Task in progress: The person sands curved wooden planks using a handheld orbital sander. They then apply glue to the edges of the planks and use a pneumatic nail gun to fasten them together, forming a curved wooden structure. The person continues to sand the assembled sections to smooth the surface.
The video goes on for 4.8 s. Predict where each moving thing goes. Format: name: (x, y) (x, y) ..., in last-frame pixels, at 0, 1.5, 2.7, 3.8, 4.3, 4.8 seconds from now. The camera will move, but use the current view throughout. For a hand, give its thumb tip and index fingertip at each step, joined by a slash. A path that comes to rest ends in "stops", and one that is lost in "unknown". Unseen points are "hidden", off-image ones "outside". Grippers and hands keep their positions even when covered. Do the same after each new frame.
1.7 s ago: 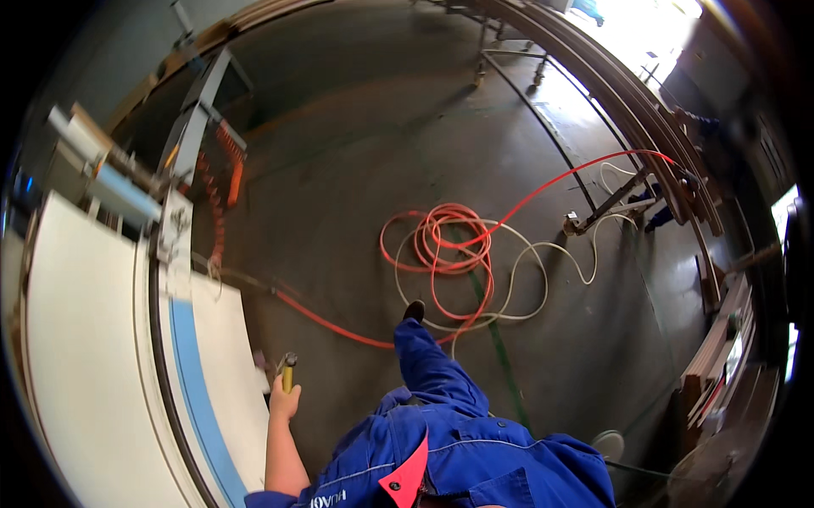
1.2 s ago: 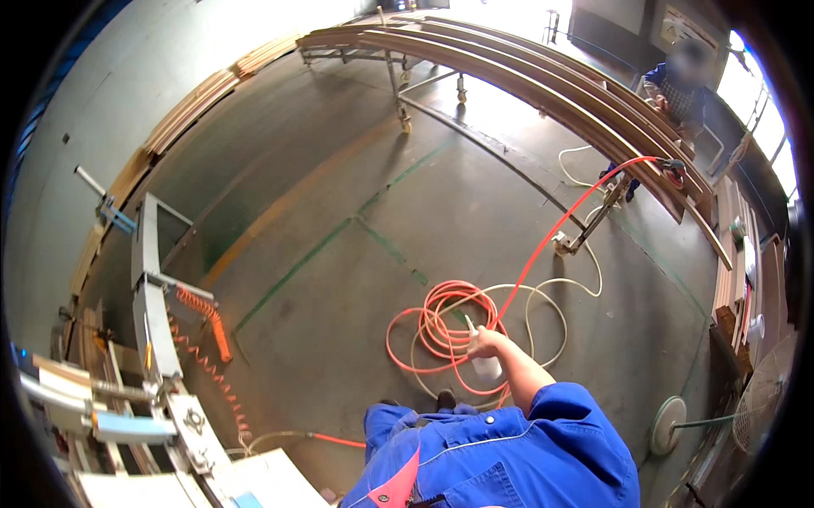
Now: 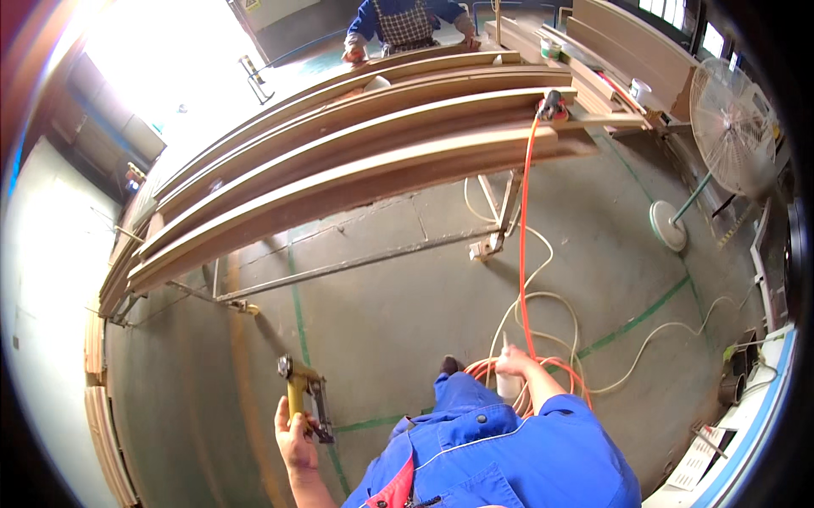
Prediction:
yellow pneumatic nail gun: (301, 394) (326, 152) (358, 125) (372, 132) (373, 115) (373, 115)
white glue bottle: (509, 377) (420, 86) stops
red orbital sander: (552, 107) (552, 107) (552, 107) (561, 106) (447, 97) (368, 136)
orange air hose: (525, 317) (525, 317) (525, 317) (558, 190) (524, 152) (514, 167)
left hand: (297, 413)/(283, 397) (319, 177)/(311, 166) (360, 155)/(352, 135) (390, 163)/(378, 136) (420, 125)/(414, 77) (371, 142)/(376, 132)
right hand: (494, 369)/(501, 355) (417, 92)/(429, 81) (511, 106)/(521, 88) (555, 122)/(567, 125) (477, 127)/(474, 110) (424, 153)/(409, 131)

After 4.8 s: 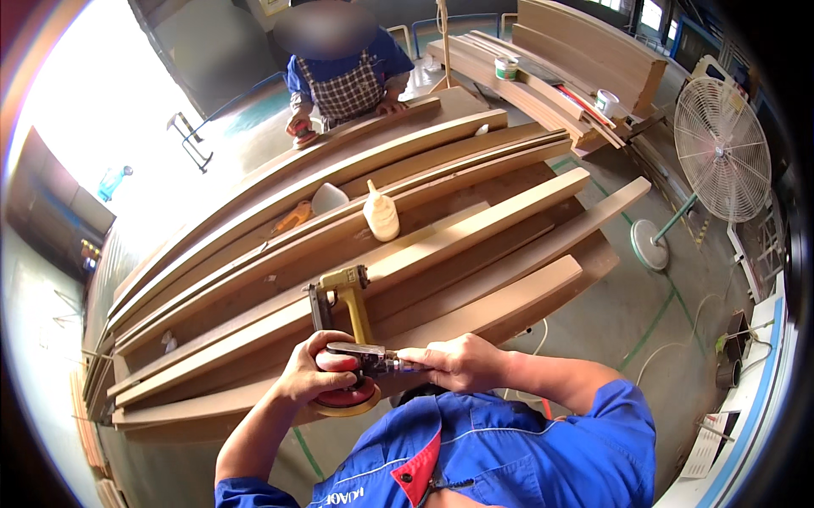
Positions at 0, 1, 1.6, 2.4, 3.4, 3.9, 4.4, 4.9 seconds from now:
yellow pneumatic nail gun: (343, 302) (343, 302) (343, 302) (343, 302) (364, 311) (387, 315) (413, 340) (448, 465)
red orbital sander: (348, 375) (351, 416) (227, 316) (241, 297) stops
orange air hose: (546, 408) (415, 384) (460, 364) (468, 424) (459, 382) (486, 377) (503, 388) (498, 445)
left hand: (355, 381)/(351, 340) (361, 405)/(351, 373) (233, 313)/(209, 296) (325, 329)/(309, 306) (401, 319)/(392, 314) (426, 327)/(413, 317) (469, 366)/(430, 338) (439, 500)/(431, 458)
right hand: (426, 378)/(401, 354) (405, 396)/(398, 380) (456, 371)/(456, 354) (444, 376)/(451, 360) (448, 395)/(442, 374) (473, 387)/(468, 368) (489, 403)/(485, 381) (512, 456)/(502, 440)

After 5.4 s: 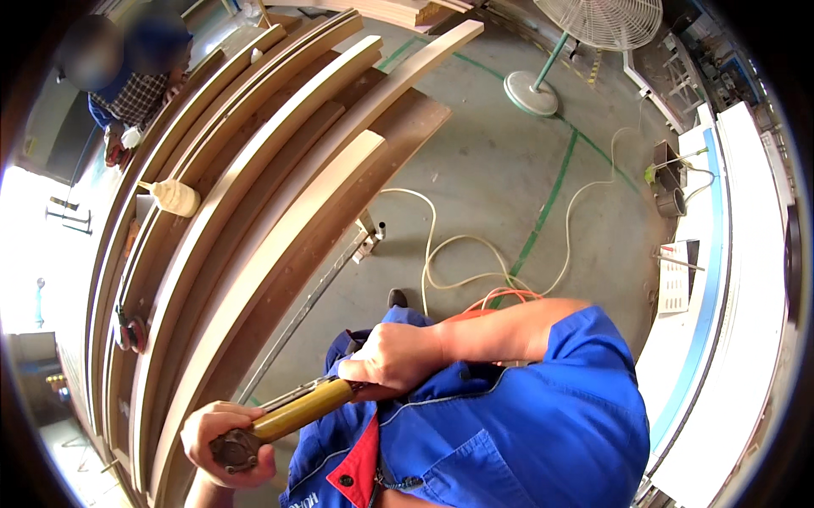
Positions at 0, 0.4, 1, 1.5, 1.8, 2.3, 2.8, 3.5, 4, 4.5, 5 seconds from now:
yellow pneumatic nail gun: (280, 420) (292, 373) (451, 182) (409, 124) (416, 132) (411, 119) (339, 99) (372, 115) stops
orange air hose: (496, 296) (418, 323) (443, 281) (427, 247) (418, 228) (406, 213) (400, 188) (368, 211) (344, 230) stops
long wooden plank: (242, 286) (242, 286) (240, 300) (232, 308) (239, 290) (236, 305) (207, 343) (222, 381) (242, 321) (251, 314) (251, 314)
left hand: (267, 445)/(233, 414) (301, 392)/(278, 369) (281, 287)/(260, 251) (230, 327)/(223, 301) (235, 305)/(231, 285) (226, 323)/(218, 310) (205, 353)/(198, 349) (229, 378)/(219, 378) (224, 383)/(219, 372) (246, 381)/(217, 371) (245, 379)/(218, 370)
right hand: (355, 399)/(356, 373) (322, 388)/(310, 344) (444, 204)/(455, 201) (409, 138)/(422, 129) (410, 146)/(427, 142) (402, 136)/(408, 129) (341, 127)/(342, 107) (344, 214)/(343, 205) (346, 211)/(333, 180) (350, 215)/(353, 189) (362, 205)/(365, 193)

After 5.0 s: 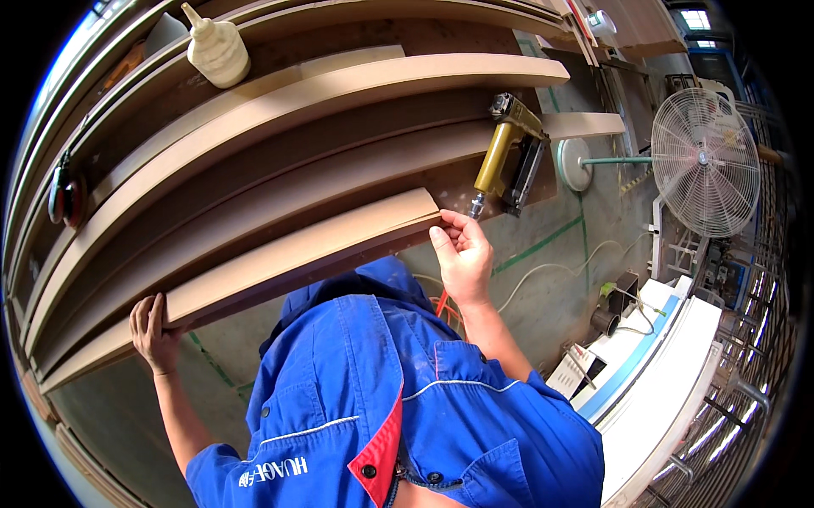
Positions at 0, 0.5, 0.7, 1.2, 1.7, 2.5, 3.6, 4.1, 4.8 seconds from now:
yellow pneumatic nail gun: (510, 150) (510, 150) (510, 150) (511, 141) (542, 167) (495, 262) (505, 248) (472, 256) (464, 247)
orange air hose: (441, 304) (441, 304) (441, 304) (467, 274) (522, 303) (454, 259) (447, 258) (434, 265) (422, 266)
long wooden plank: (242, 277) (244, 277) (222, 287) (248, 266) (258, 260) (286, 254) (277, 259) (265, 264) (263, 264)
left hand: (186, 318)/(157, 295) (185, 316)/(159, 296) (180, 317)/(164, 297) (238, 281)/(239, 253) (390, 217)/(394, 194) (416, 227)/(419, 203) (402, 222)/(404, 205) (358, 231)/(359, 222) (360, 231)/(363, 221)
right hand: (433, 229)/(440, 214) (437, 232)/(443, 217) (438, 224)/(444, 210) (473, 174)/(498, 156) (526, 187)/(549, 158) (480, 302)/(484, 266) (492, 294)/(492, 286) (468, 290)/(469, 264) (463, 279)/(465, 272)

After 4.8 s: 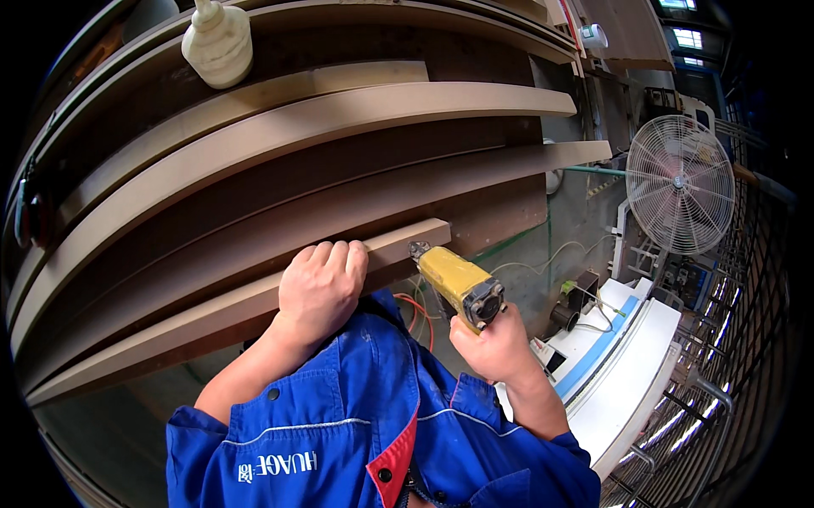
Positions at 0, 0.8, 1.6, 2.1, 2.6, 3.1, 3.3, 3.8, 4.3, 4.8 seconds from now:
yellow pneumatic nail gun: (457, 284) (468, 275) (481, 272) (480, 273) (490, 269) (476, 277) (475, 278) (477, 273) (494, 269) (492, 266)
long wooden plank: (248, 300) (256, 294) (262, 298) (260, 299) (262, 295) stops
right hand: (456, 318)/(457, 310) (471, 312)/(465, 293) (477, 311)/(478, 302) (480, 309)/(478, 299) (486, 306)/(482, 296) (477, 314)/(473, 303) (475, 315)/(473, 302) (476, 316)/(474, 310) (487, 308)/(481, 288) (488, 306)/(483, 293)

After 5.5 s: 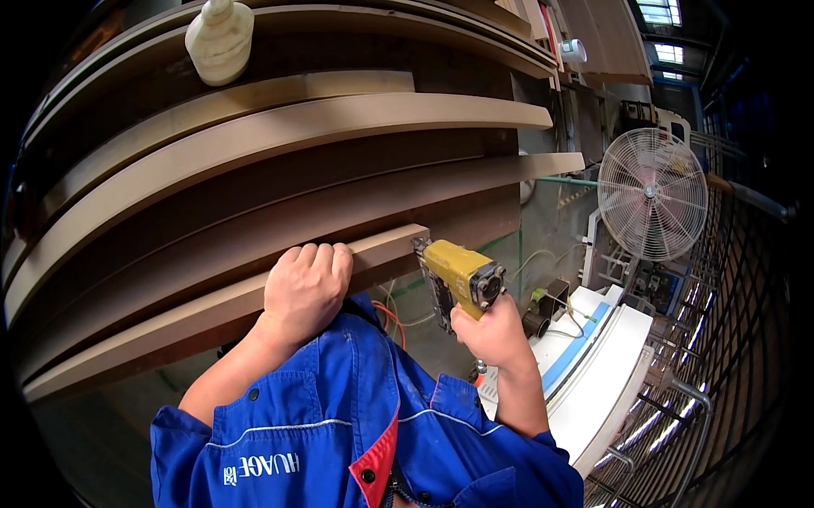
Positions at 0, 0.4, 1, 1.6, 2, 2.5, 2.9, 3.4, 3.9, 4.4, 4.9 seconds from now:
yellow pneumatic nail gun: (459, 274) (466, 281) (466, 289) (477, 274) (472, 236) (518, 232) (519, 272) (451, 323) (495, 159) (444, 50) (453, 53)
orange air hose: (396, 321) (403, 326) (452, 332) (460, 331) (464, 330) (470, 329) (424, 315) (366, 385) (335, 379) (340, 348) (355, 346)
long wooden plank: (239, 298) (241, 301) (255, 304) (215, 343) (180, 378) (173, 404) stops
left hand: (333, 267)/(334, 258) (334, 265)/(333, 261) (368, 243)/(378, 225) (352, 271)/(356, 257) (355, 254)/(353, 224) (425, 299)/(424, 266) (427, 329)/(432, 298) (360, 362)/(358, 347) (200, 350)/(242, 324) (201, 386)/(229, 354) (225, 367)/(258, 333)
right hand: (457, 312)/(452, 301) (461, 315)/(457, 302) (466, 317)/(464, 289) (474, 296)/(470, 274) (468, 261)/(463, 249) (502, 260)/(498, 264) (523, 280)/(518, 261) (440, 329)/(460, 292) (492, 189)/(509, 146) (464, 68)/(447, 41) (478, 69)/(462, 43)

